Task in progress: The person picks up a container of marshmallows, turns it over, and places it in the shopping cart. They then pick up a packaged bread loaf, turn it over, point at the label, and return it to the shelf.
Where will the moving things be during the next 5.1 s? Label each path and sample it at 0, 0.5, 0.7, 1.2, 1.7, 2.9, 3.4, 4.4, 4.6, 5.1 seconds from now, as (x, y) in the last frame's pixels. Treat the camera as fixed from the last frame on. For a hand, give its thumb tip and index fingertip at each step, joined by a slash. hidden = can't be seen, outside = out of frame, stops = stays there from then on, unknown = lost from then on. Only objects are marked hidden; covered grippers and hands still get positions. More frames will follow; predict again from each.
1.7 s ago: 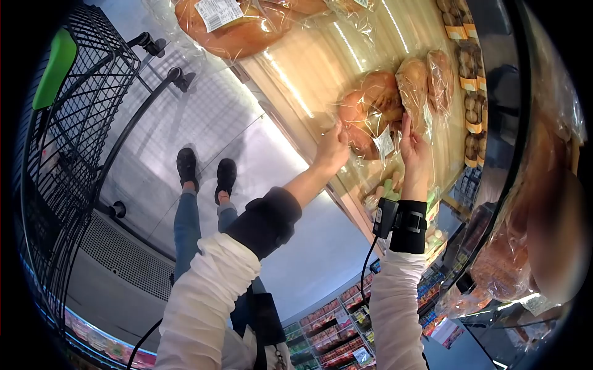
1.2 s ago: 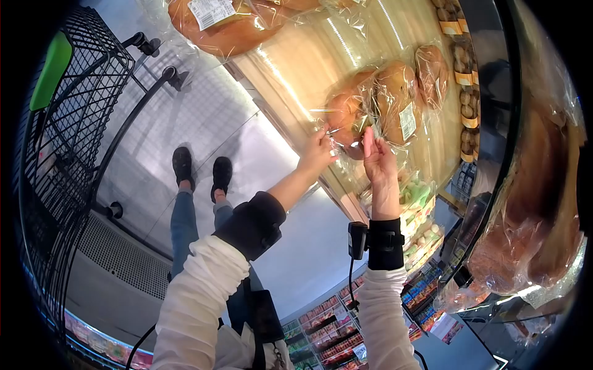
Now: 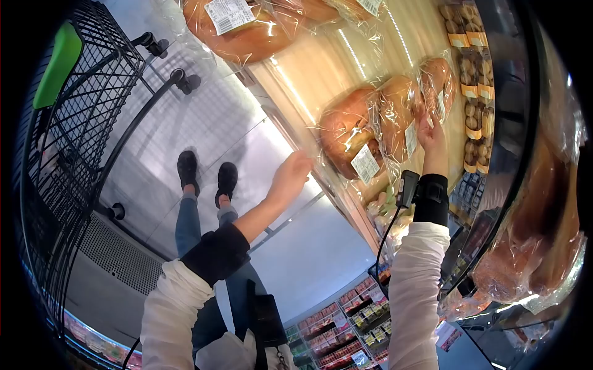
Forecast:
round bagged bread loaf: (351, 132) (351, 132) (351, 132) (351, 132) (351, 132) (351, 132) (351, 132) (364, 147) (366, 147) (334, 102)
round bagged bread loaf: (398, 117) (398, 117) (398, 117) (398, 117) (398, 117) (398, 117) (398, 117) (402, 125) (402, 126) (393, 99)
round bagged bread loaf: (436, 90) (429, 81) (437, 82) (438, 128) (379, 350) (246, 250) (303, 275) (343, 274) (341, 273) (368, 273)
left hand: (307, 162)/(307, 153) (285, 164)/(290, 156) (282, 168)/(287, 160) (289, 188)/(298, 182) (245, 220)/(291, 214) (137, 239)/(171, 189) (224, 181)/(240, 166) (353, 123)/(349, 105) (356, 116)/(349, 106) (308, 50)/(296, 53)
right hand: (433, 114)/(421, 108) (424, 109)/(425, 107) (435, 105)/(439, 101) (448, 180)/(447, 160) (337, 343)/(351, 318) (296, 285)/(279, 232) (310, 281)/(289, 254) (333, 296)/(325, 275) (332, 297)/(324, 274) (346, 291)/(343, 266)

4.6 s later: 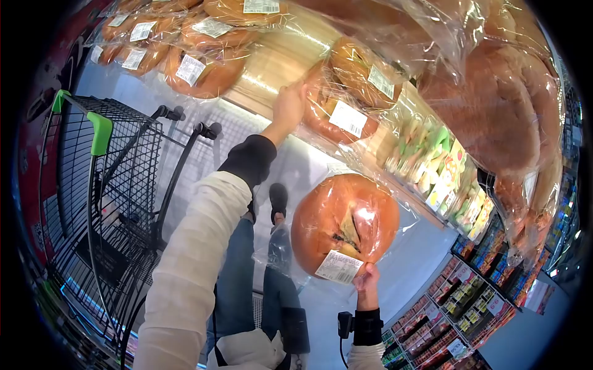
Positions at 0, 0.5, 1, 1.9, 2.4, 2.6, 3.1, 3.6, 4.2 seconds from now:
round bagged bread loaf: (334, 106) (285, 86) (271, 76) stops
round bagged bread loaf: (366, 74) (339, 58) (326, 37) stops
round bagged bread loaf: (345, 225) (349, 207) (389, 168) (375, 119) (375, 121) (373, 119) (368, 110) (365, 112) (364, 112)
left hand: (308, 87)/(303, 83) (245, 64)/(243, 71) (325, 121)/(340, 118) (326, 157)/(326, 145) (319, 135)/(325, 141) (299, 133)/(307, 135) (302, 113)/(304, 115) (318, 128)/(314, 121) (313, 133)/(313, 127)
right hand: (368, 266)/(359, 245) (370, 251)/(367, 228) (406, 198)/(409, 181) (409, 131)/(398, 126) (401, 134)/(404, 128) (399, 134)/(403, 129) (387, 126)/(394, 121) (381, 130)/(391, 122) (380, 143)/(399, 131)

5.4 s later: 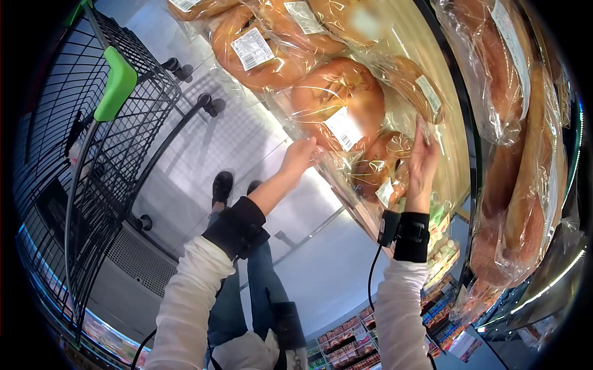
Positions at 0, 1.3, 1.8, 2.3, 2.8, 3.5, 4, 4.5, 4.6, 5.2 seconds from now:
round bagged bread loaf: (414, 88) (399, 112) stops
round bagged bread loaf with dark filling: hidden outside outside outside outside outside outside outside outside (207, 6)
shopping cart with green corners: (97, 171) (55, 180) (60, 167) (69, 146) (68, 142) (69, 137) (72, 154) stops
left hand: (314, 138)/(319, 144) (68, 306)/(55, 295) (66, 288)/(58, 279) (54, 256)/(52, 249) (50, 186)/(38, 178) (61, 97)/(56, 76) (123, 121)/(132, 108) (177, 75)/(196, 75) (184, 67)/(207, 74) (247, 46)/(259, 50)
right hand: (432, 134)/(425, 122) (60, 221)/(45, 196) (63, 194)/(56, 173) (51, 145)/(52, 127) (46, 129)/(49, 114) (361, 69)/(360, 72) (372, 54)/(367, 54) (251, 93)/(268, 76) (235, 109)/(259, 91) (271, 138)/(286, 115)

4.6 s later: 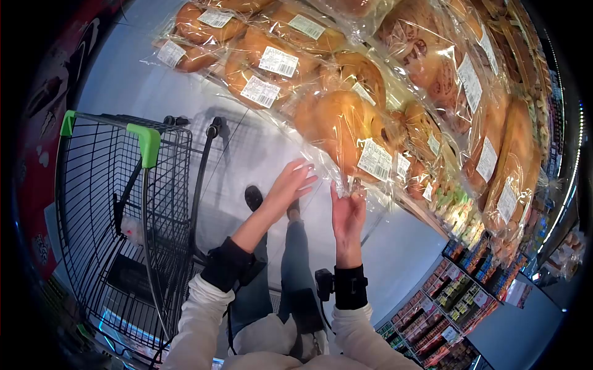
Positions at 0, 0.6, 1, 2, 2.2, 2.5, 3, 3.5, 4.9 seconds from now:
round bagged bread loaf with dark filling: (352, 132) (362, 160) (370, 166) (327, 236) (317, 240) (316, 228) (313, 235) (311, 237) (314, 242)
left hand: (301, 167)/(308, 162) (346, 145)/(341, 135) (358, 158)/(346, 139) (308, 257)/(293, 217) (292, 270)/(277, 225) (268, 256)/(257, 216) (257, 247)/(258, 216) (249, 246)/(251, 219) (251, 257)/(252, 225)
right hand: (355, 194)/(360, 175) (373, 202)/(372, 181) (380, 202)/(374, 189) (393, 216)/(361, 198) (382, 225)/(356, 204) (376, 215)/(349, 200) (375, 199)/(351, 190) (375, 201)/(354, 191) (383, 208)/(361, 198)

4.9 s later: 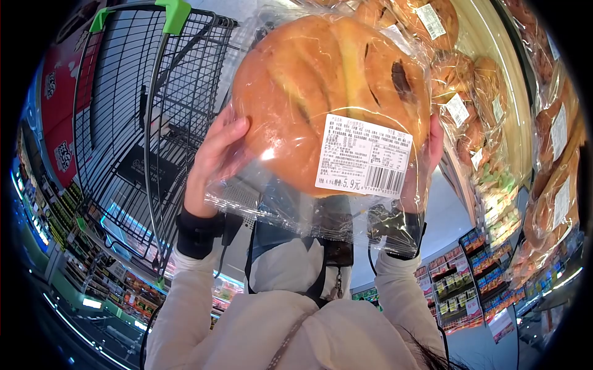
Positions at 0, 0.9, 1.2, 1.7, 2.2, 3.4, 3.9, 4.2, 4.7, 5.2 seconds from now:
round bagged bread loaf with dark filling: (332, 105) (334, 108) (335, 111) (335, 112) (348, 98) (474, 68) (489, 40) (487, 43) (487, 50) (487, 50)
round bagged bread loaf with dark filling: (426, 19) (426, 19) (426, 19) (426, 19) (426, 19) (426, 19) (426, 19) (426, 19) (426, 19) (437, 38)
left hand: (243, 120)/(264, 92) (238, 128)/(259, 92) (243, 128)/(261, 93) (241, 130)/(263, 94) (222, 150)/(245, 102) (318, 94)/(333, 85) (327, 101)/(338, 96) (333, 103)/(343, 99) (319, 110)/(332, 109) (290, 116)/(307, 112)
right hand: (436, 126)/(411, 104) (443, 139)/(419, 107) (442, 138)/(418, 111) (440, 140)/(419, 112) (448, 174)/(424, 134) (491, 134)/(483, 110) (499, 63)/(500, 60) (494, 73)/(488, 66) (442, 52)/(431, 58) (468, 70)/(459, 59)

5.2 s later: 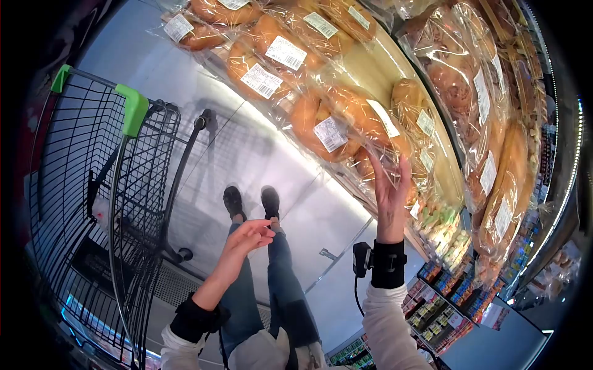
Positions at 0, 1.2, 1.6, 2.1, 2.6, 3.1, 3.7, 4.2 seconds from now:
round bagged bread loaf with dark filling: (369, 120) (288, 210) (293, 206) (299, 210) (297, 213) (297, 214) stops
left hand: (257, 232)/(269, 223) (221, 225)/(232, 197) (206, 196)/(236, 193) (199, 199)/(238, 198) (194, 199)/(227, 201) (195, 199)/(227, 199) (197, 200)/(231, 196) (195, 203)/(230, 201)
right hand: (404, 156)/(394, 145) (399, 245)/(353, 234) (404, 226)/(360, 210) (416, 232)/(377, 219) unknown

